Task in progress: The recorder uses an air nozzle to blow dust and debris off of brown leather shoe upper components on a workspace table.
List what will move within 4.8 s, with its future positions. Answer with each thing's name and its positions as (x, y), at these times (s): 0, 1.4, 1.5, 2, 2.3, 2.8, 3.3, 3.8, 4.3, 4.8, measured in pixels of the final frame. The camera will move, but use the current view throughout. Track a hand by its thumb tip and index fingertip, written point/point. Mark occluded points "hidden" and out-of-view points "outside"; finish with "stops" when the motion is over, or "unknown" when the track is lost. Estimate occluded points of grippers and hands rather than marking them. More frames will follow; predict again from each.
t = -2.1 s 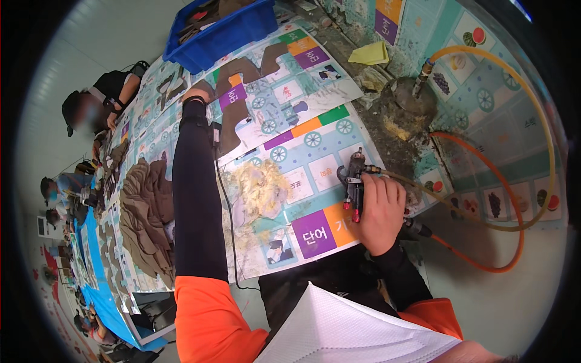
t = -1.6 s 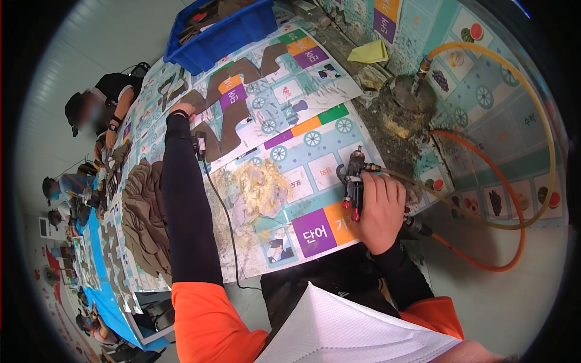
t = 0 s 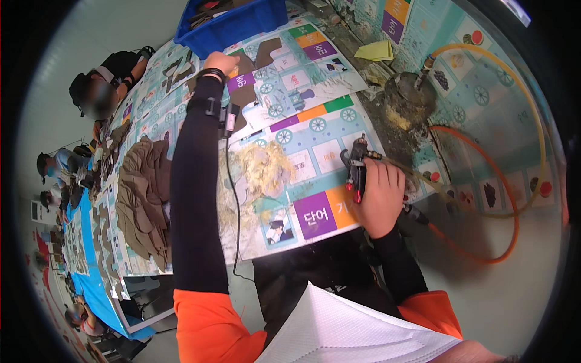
brown V-shaped shoe upper piece: (218, 73) (212, 83) stops
left hand: (241, 57)/(227, 62) outside outside outside outside outside outside/(260, 357) (135, 202)/(133, 198) (132, 204)/(122, 200) (95, 215)/(89, 211)
right hand: (359, 189)/(369, 160) (365, 176)/(371, 155) (365, 176)/(370, 155) (366, 176)/(371, 155) (367, 174)/(369, 154) (370, 177)/(372, 153) (361, 173)/(364, 150) (365, 180)/(370, 164) (355, 180)/(365, 159) (355, 176)/(364, 164)

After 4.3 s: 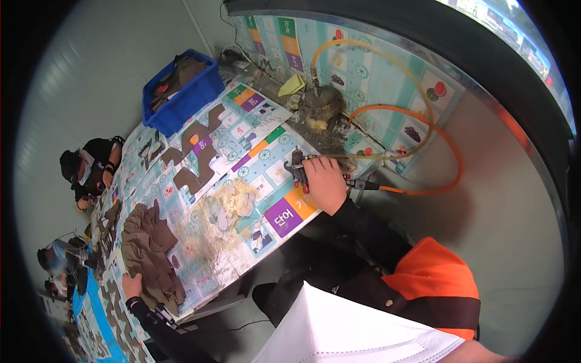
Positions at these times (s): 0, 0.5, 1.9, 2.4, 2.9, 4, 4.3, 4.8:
brown V-shaped shoe upper piece: hidden hidden hidden hidden (177, 243) (234, 218) stops
left hand: (136, 273)/(126, 272) (104, 280)/(98, 278) (148, 263)/(142, 249) (145, 263)/(141, 258) (153, 259)/(147, 254) (213, 237)/(210, 235) (191, 240)/(185, 234) (201, 242)/(196, 233)

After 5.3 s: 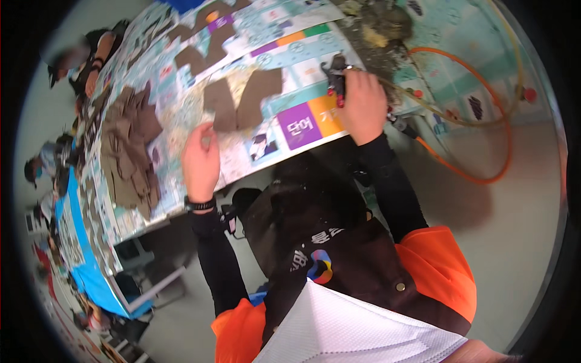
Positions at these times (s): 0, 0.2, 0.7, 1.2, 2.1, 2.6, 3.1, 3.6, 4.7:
black spray gun with red knobs: (338, 77) (334, 78) (260, 48) (229, 63) (228, 61) (231, 64) (234, 69) (237, 80) (248, 109)
left hand: (214, 138)/(210, 125) (215, 144)/(209, 131) (177, 172)/(176, 165) (179, 175)/(178, 169) stops
right hand: (344, 95)/(351, 80) (343, 94)/(346, 76) (280, 55)/(284, 62) (248, 68)/(251, 71) (250, 67)/(255, 67) (249, 70)/(256, 72) (254, 76)/(255, 78) (260, 86)/(261, 86) (274, 115)/(268, 109)

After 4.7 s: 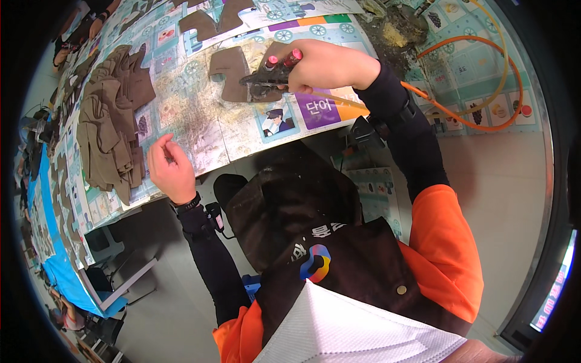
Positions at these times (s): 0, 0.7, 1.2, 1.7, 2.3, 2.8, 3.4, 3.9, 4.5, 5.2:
black spray gun with red knobs: (271, 75) (276, 77) (285, 54) (296, 38) (308, 30) (350, 48) (351, 64) (348, 66) (349, 66) (355, 65)
brown V-shaped shoe upper piece: (243, 85) (243, 85) (243, 85) (243, 85) (243, 85) (243, 85) (267, 34) (264, 8) (265, 9) (271, 7)
left hand: (168, 143)/(170, 137) (169, 142)/(170, 135) (168, 143)/(170, 136) (169, 142)/(170, 136) (169, 142)/(170, 136) (178, 127)/(176, 121) (234, 19)/(223, 27) (243, 12)/(247, 16) (245, 17)/(247, 20) (66, 137)/(69, 137)
right hand: (300, 87)/(292, 80) (303, 90)/(303, 82) (311, 71)/(312, 69) (319, 59)/(331, 58) (325, 49)/(331, 51) (356, 64)/(355, 47) (352, 84)/(364, 65) (352, 83)/(359, 63) (353, 86)/(361, 64) (358, 87)/(366, 63)

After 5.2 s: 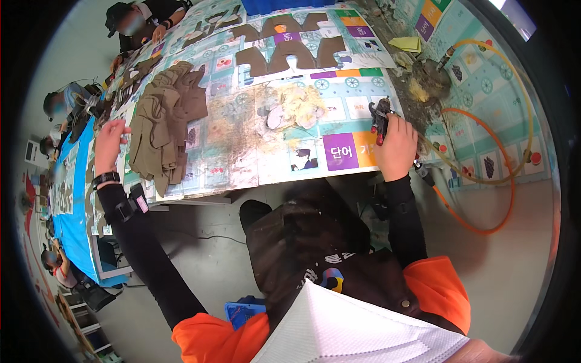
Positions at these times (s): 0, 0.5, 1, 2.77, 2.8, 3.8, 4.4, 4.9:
black spray gun with red knobs: (381, 118) (387, 119) (383, 119) (379, 118) (380, 117) (296, 74) (294, 75) (298, 80)
brown V-shaped shoe upper piece: hidden hidden (148, 134) (298, 117) (297, 118) (282, 124) stops
left hand: (122, 121)/(124, 121) (146, 129)/(133, 130) (147, 136)/(143, 116) (271, 120)/(270, 131) (271, 120)/(269, 131) (230, 148)/(228, 148) stops
right hand: (382, 138)/(390, 116) (384, 136)/(394, 114) (384, 135)/(390, 115) (382, 135)/(389, 119) (383, 135)/(389, 119) (313, 86)/(314, 89) (310, 86)/(311, 87) (314, 91)/(315, 91)

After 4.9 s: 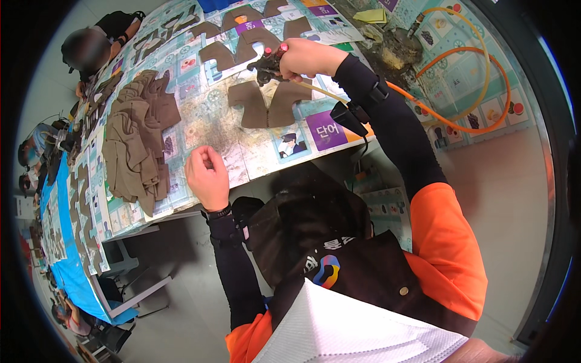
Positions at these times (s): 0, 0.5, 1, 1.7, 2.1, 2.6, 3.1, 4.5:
black spray gun with red knobs: (270, 65) (274, 73) (278, 82) (283, 100) (287, 95) (298, 75) (307, 63) (298, 81)
right hand: (288, 74)/(289, 74) (295, 84)/(296, 85) (305, 94)/(292, 87) (307, 112)/(304, 102) (311, 108)/(306, 102) (319, 90)/(315, 87) (322, 76)/(331, 76) (317, 94)/(308, 85)

